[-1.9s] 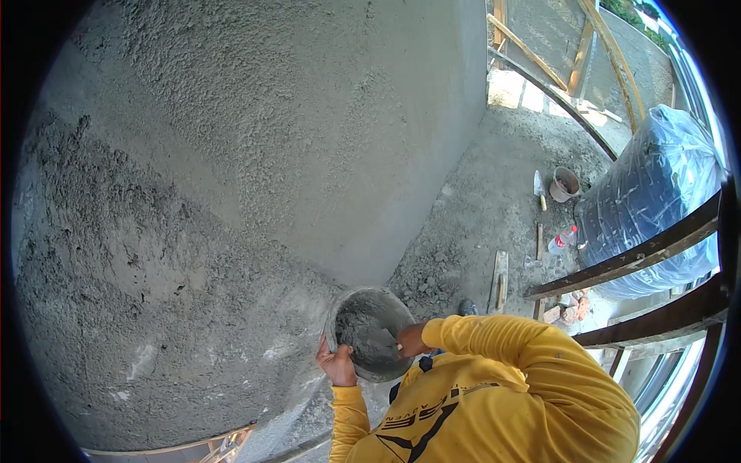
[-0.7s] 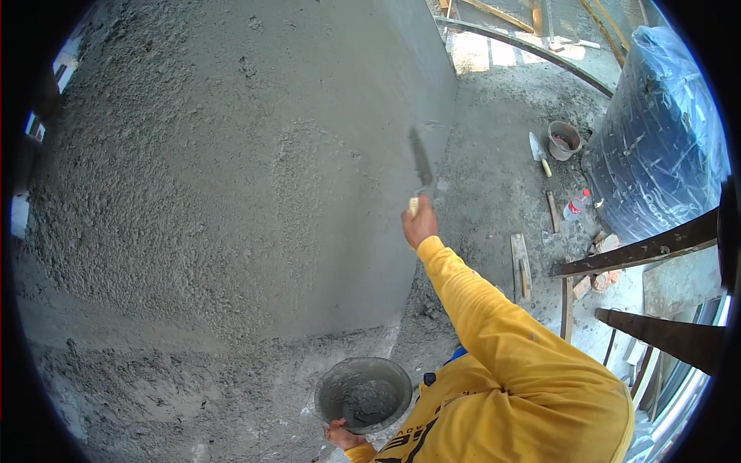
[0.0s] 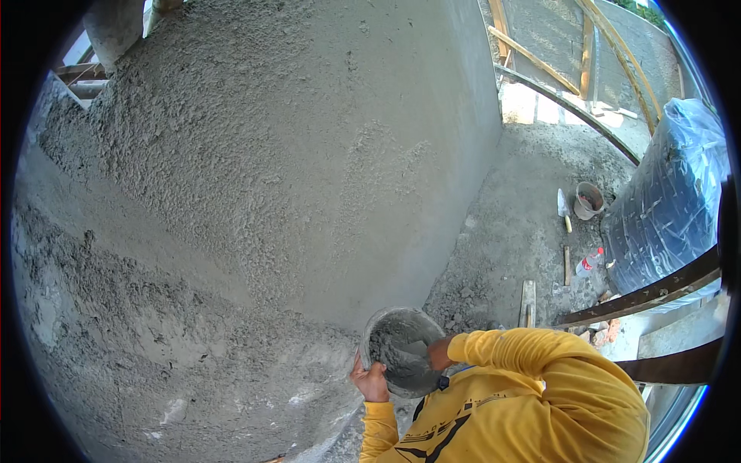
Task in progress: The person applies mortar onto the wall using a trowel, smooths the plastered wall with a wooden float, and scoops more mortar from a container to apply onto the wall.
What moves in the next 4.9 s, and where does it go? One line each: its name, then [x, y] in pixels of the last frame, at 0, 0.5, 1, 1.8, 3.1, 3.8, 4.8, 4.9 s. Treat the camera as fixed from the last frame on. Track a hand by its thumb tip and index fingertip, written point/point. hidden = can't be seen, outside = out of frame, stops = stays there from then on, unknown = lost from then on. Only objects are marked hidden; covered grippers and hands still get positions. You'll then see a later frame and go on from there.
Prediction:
grey mortar bucket: [403, 351] [381, 355] [349, 411] [386, 407] [342, 431] [361, 377] [349, 414] [354, 413]
square-bladed trowel with wooden handle: [419, 352] [417, 332] [690, 185] [413, 388] [371, 376] [405, 351] [395, 314] [393, 355]
left hand: [376, 367]/[364, 351] [357, 355]/[349, 345] [328, 410]/[324, 404] [370, 391]/[360, 368] [333, 426]/[331, 420] [343, 371]/[341, 362] [335, 420]/[322, 411] [341, 414]/[327, 405]
right hand: [435, 362]/[442, 356] [431, 359]/[430, 364] [633, 183]/[654, 172] [432, 399]/[439, 394] [411, 392]/[401, 380] [420, 385]/[422, 384] [433, 343]/[421, 329] [432, 366]/[424, 356]

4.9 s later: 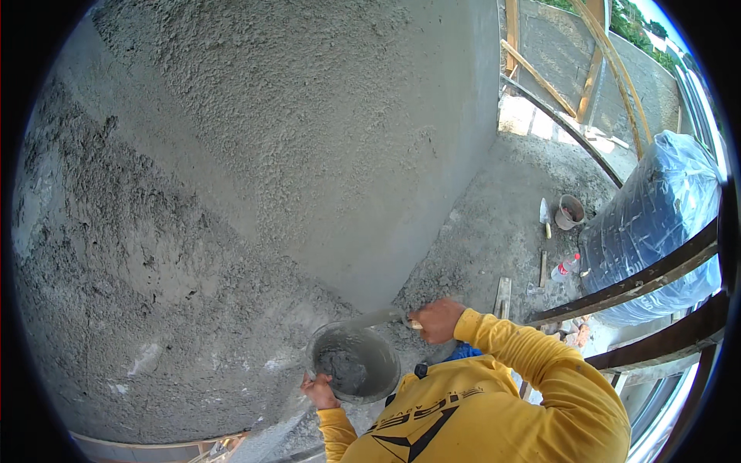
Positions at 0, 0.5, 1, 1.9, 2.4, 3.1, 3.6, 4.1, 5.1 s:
grey mortar bucket: [353, 362] [389, 333] [351, 358] [420, 328] [468, 280] [489, 279] [492, 291] stops
square-bladed trowel with wooden handle: [384, 317] [401, 339] [529, 197] [476, 301] stops
long wooden float: [502, 301] [502, 301] [502, 301] [502, 301] [502, 308] [535, 314] [501, 238] [273, 285] [241, 223]
left hand: [323, 380]/[307, 371] [357, 339]/[349, 318] [323, 374]/[319, 369] [376, 365]/[364, 358] [435, 318]/[430, 318] [468, 311]/[467, 312] [401, 314]/[390, 306] [123, 324]/[102, 317] [118, 325]/[93, 315]
right hand: [424, 330]/[416, 320] [413, 359]/[420, 363] [500, 247]/[498, 217] [450, 330]/[452, 330] [500, 327]/[506, 323] [537, 322]/[533, 322] [509, 258]/[509, 258] [322, 300]/[310, 278] [264, 256]/[264, 233]

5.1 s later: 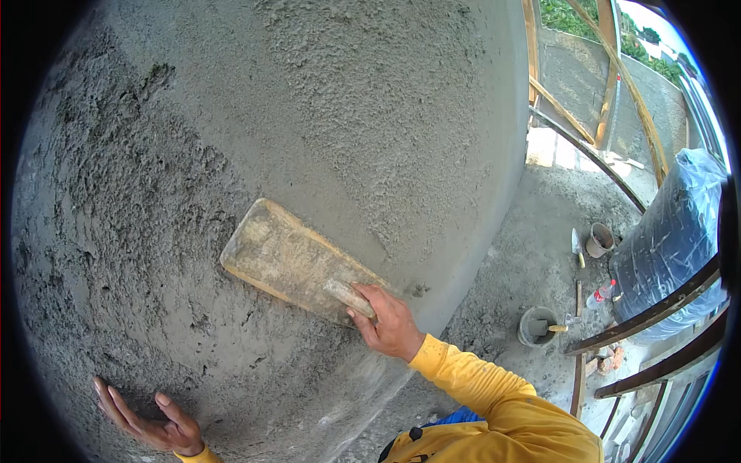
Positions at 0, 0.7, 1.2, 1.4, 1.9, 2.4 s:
long wooden float: [310, 266] [265, 103] [263, 90] [352, 98] [376, 103] [379, 97]
right hand: [349, 309]/[352, 281] [282, 143]/[307, 119] [276, 133]/[304, 116] [341, 117]/[361, 111] [371, 118]/[386, 116] [376, 115]/[391, 112]

